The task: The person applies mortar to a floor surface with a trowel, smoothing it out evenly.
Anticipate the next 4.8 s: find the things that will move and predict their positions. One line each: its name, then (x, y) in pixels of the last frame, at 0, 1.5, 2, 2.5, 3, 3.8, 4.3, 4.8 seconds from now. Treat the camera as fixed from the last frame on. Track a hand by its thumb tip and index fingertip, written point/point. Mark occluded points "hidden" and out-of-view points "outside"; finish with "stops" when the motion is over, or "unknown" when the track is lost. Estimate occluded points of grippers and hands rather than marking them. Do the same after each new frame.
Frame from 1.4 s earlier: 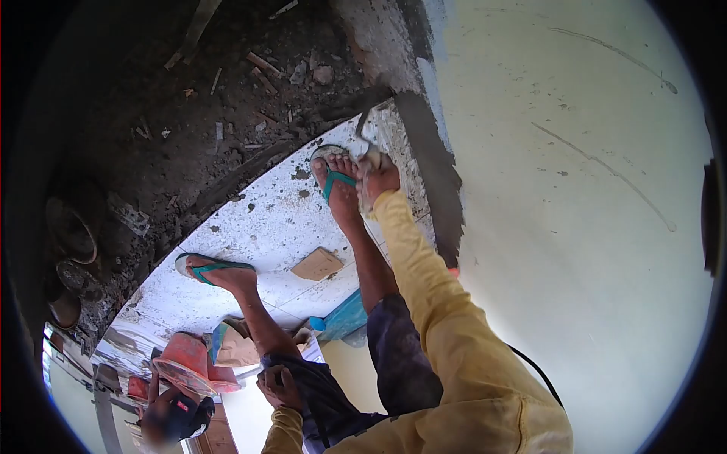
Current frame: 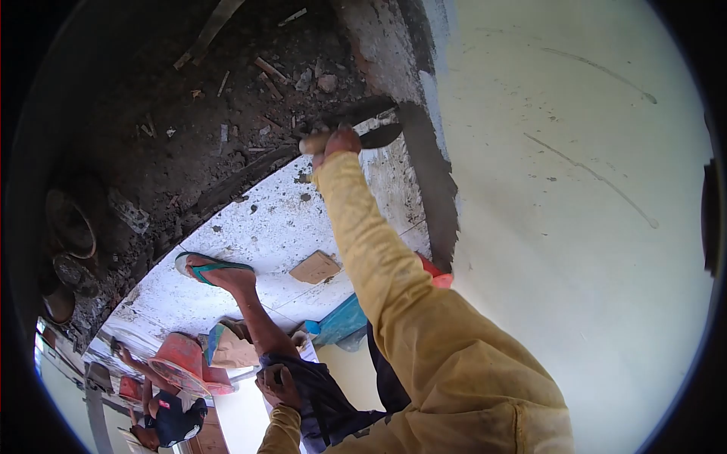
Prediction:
metal trowel with wooden handle: (368, 138) (73, 244) (85, 224) (90, 253) (192, 183) (352, 130) (363, 133) (357, 114)
left hand: (285, 371)/(282, 369) (231, 355)/(222, 334) (232, 352)/(222, 331) (243, 349)/(227, 329) (269, 338)/(238, 323) (282, 332)/(246, 318) stops
right hand: (345, 129)/(333, 124) (78, 242)/(78, 239) (93, 233)/(91, 220) (107, 268)/(99, 247) (209, 203)/(210, 166) (366, 138)/(358, 124) (375, 145)/(369, 139) (368, 129)/(362, 113)

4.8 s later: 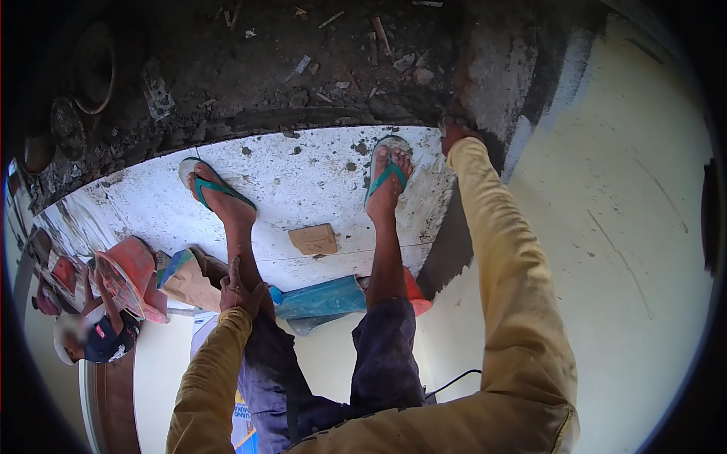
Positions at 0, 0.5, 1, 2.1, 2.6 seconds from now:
metal trowel with wooden handle: (444, 119) (411, 124) (420, 138) (414, 132) (404, 118)
right hand: (448, 137)/(447, 121) (421, 147)/(416, 124) (436, 163)/(423, 138) (428, 148)/(419, 132) (410, 135)/(411, 117)

